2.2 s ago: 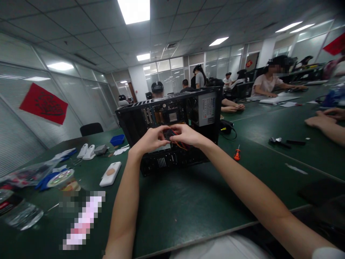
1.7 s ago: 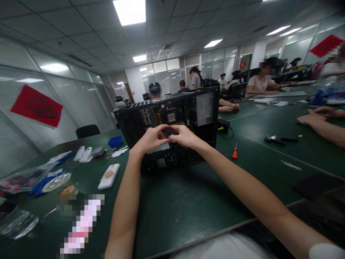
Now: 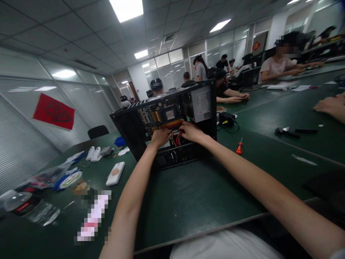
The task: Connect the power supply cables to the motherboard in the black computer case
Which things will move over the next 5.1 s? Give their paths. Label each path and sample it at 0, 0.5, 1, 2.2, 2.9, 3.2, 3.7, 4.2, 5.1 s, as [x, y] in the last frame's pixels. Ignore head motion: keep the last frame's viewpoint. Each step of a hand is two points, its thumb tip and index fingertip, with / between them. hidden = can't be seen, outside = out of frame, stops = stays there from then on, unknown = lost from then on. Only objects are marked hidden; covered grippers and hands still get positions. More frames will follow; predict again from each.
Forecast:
left hand: [171, 133]/[171, 132] [171, 135]/[172, 134] [170, 134]/[170, 135] [172, 138]/[172, 139] [173, 136]/[171, 138] [172, 134]/[170, 137] [172, 133]/[169, 136] [172, 133]/[169, 136] [169, 141]/[168, 145]

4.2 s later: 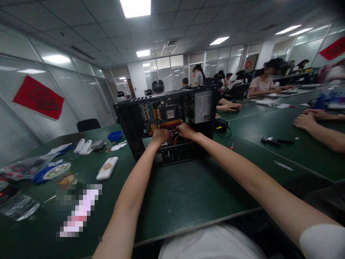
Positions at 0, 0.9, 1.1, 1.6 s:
left hand: [170, 132]/[167, 135] [168, 138]/[166, 143] [161, 133]/[160, 137] [148, 130]/[151, 134]
right hand: [178, 131]/[176, 131] [193, 140]/[200, 139] [189, 143]/[195, 141] [170, 159]/[173, 156]

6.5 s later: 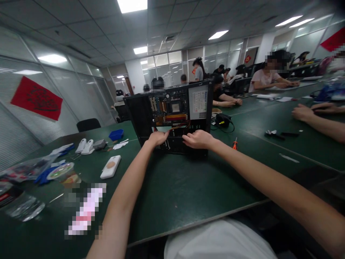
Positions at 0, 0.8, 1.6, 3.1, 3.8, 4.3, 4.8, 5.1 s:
multicolored power supply cable bundle: [178, 132] [178, 132] [178, 132] [178, 132] [178, 132] [175, 134] [173, 132] [173, 127]
left hand: [170, 131]/[165, 138] [172, 132]/[168, 137] [181, 143]/[172, 145] [174, 150]/[172, 148] [171, 139]/[168, 141] [181, 141]/[173, 140] [174, 140]/[172, 136] [174, 131]/[172, 129]
right hand: [185, 142]/[186, 139] [189, 134]/[194, 131] [191, 137]/[197, 135] [171, 199]/[178, 181] [192, 138]/[197, 138] [173, 135]/[172, 132] [171, 136]/[166, 129] [176, 130]/[179, 131]

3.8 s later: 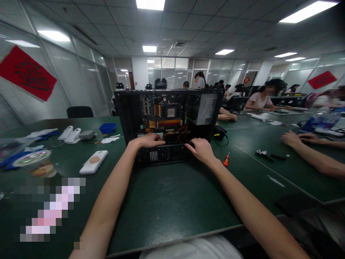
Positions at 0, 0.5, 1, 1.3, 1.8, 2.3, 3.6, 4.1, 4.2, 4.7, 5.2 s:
multicolored power supply cable bundle: [174, 135] [170, 137] [168, 135] [169, 129] [172, 130] [169, 127] [172, 135] [173, 136] [173, 136] [173, 137] [177, 135]
left hand: [165, 142]/[161, 143] [175, 146]/[167, 143] [167, 143]/[167, 139] [170, 134]/[168, 131] [167, 135]/[172, 122] [165, 131]/[167, 116] [169, 138]/[172, 124] [170, 140]/[172, 126] [170, 141]/[173, 127] [171, 140]/[173, 126] [175, 139]/[175, 124]
right hand: [186, 144]/[191, 145] [168, 138]/[166, 135] [166, 138]/[162, 131] [172, 134]/[175, 135] [173, 129]/[175, 132] [165, 125]/[167, 128] [166, 137]/[167, 137] [167, 138]/[167, 138] [167, 139]/[167, 138] [170, 138]/[168, 137] [172, 136]/[172, 135]

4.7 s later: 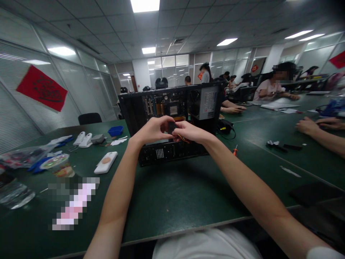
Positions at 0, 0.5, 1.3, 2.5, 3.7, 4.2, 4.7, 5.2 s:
multicolored power supply cable bundle: [177, 134] [180, 132] [183, 128] [177, 131] [175, 134] stops
left hand: [174, 137]/[176, 124] [178, 136]/[178, 122] [179, 126]/[175, 111] [171, 128]/[172, 127] stops
right hand: [173, 135]/[171, 135] [175, 133]/[175, 132] [177, 123]/[177, 123] [179, 126]/[177, 124] [181, 130]/[179, 128] [177, 129]/[173, 127] stops

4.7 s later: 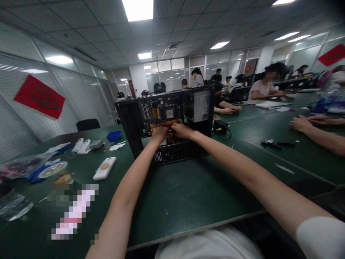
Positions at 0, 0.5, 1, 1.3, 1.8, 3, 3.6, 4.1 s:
left hand: [168, 133]/[167, 132] [169, 131]/[169, 132] [168, 132]/[169, 133] [168, 132]/[169, 134] [169, 131]/[169, 132] [168, 131]/[169, 132] [167, 140]/[166, 144] [156, 132]/[156, 138]
right hand: [174, 133]/[171, 131] [173, 132]/[171, 130] [174, 132]/[173, 131] [175, 132]/[174, 130] [177, 130]/[176, 131] [178, 131]/[178, 132] [183, 129]/[184, 130] [181, 141]/[189, 141]

